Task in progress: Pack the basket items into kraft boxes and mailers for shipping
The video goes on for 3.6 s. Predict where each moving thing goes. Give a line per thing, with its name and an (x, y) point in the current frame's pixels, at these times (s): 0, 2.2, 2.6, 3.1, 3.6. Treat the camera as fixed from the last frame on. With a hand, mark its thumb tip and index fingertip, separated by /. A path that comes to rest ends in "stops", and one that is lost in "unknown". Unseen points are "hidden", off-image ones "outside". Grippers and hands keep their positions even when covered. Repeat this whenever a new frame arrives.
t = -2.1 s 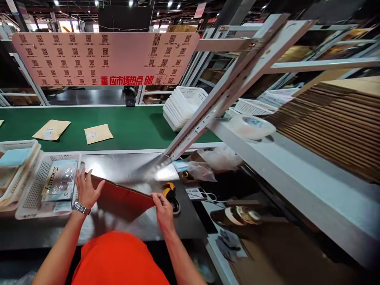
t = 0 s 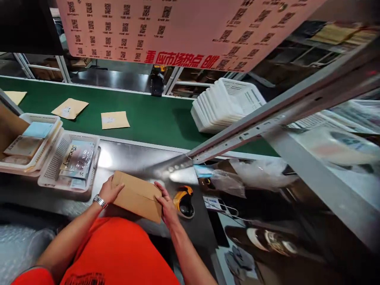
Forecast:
kraft cardboard box: (137, 197) (143, 211) (142, 208) (137, 204) (140, 206)
yellow tape dispenser: (184, 203) (153, 196) (149, 195) (148, 197) (147, 197)
left hand: (122, 185)/(117, 176) (142, 170)/(141, 183) (134, 174)/(131, 182) (117, 172)/(117, 178) (132, 177)/(125, 187)
right hand: (154, 195)/(154, 184) (164, 197)/(157, 194) (153, 207)/(151, 195) (148, 206)/(147, 195) (146, 203)/(143, 191)

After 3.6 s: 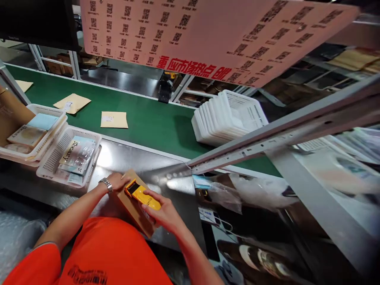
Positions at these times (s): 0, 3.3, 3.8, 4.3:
kraft cardboard box: (135, 206) (126, 170) (123, 170) (123, 170)
yellow tape dispenser: (142, 198) (173, 206) stops
pink flat packet: hidden (87, 135) (136, 159) (166, 161)
left hand: (130, 177)/(122, 186) (80, 145)/(83, 145) (123, 163)/(125, 163) (114, 160)/(116, 157)
right hand: (141, 204)/(140, 191) (147, 171)/(147, 172) (143, 169)/(145, 164) (158, 171)/(159, 168)

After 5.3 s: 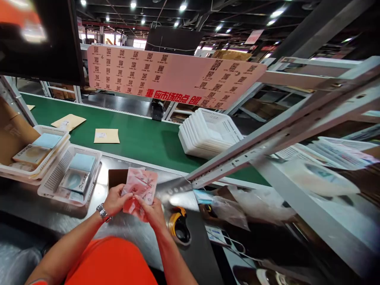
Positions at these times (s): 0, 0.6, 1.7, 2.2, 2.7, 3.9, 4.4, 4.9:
kraft cardboard box: (122, 184) (122, 184) (122, 184) (122, 184) (122, 184) (131, 190) stops
pink flat packet: (140, 192) (140, 196) (129, 190) (123, 194) hidden hidden hidden hidden
small white printed packet: hidden (139, 190) (127, 190) (123, 196) stops
silver lettered pouch: (74, 180) (74, 180) (74, 180) (74, 180) (74, 180) hidden hidden (96, 168)
pair of light blue boxes: (82, 162) (82, 162) (82, 162) (82, 162) (82, 162) (82, 162) (91, 161) (98, 160)
left hand: (134, 193)/(133, 191) (134, 197)/(132, 192) (68, 194)/(70, 193) (67, 201)/(76, 194) (69, 185)/(74, 184) unknown
right hand: (136, 195)/(138, 191) (141, 194)/(138, 191) (130, 188)/(128, 189) (122, 189)/(121, 189) (131, 185)/(130, 180) (148, 186)/(147, 183) stops

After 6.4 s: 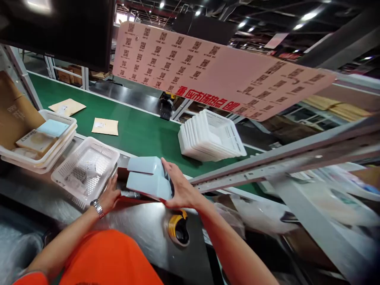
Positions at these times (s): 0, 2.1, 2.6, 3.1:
kraft cardboard box: (135, 190) (141, 196) (136, 192) (136, 193)
pair of light blue boxes: (148, 177) (144, 197) stops
small clear plastic packet: (80, 174) hidden (108, 169) (131, 175)
right hand: (163, 199)/(161, 159) (163, 199)/(161, 191) (154, 193)/(155, 187) (143, 192)/(153, 186)

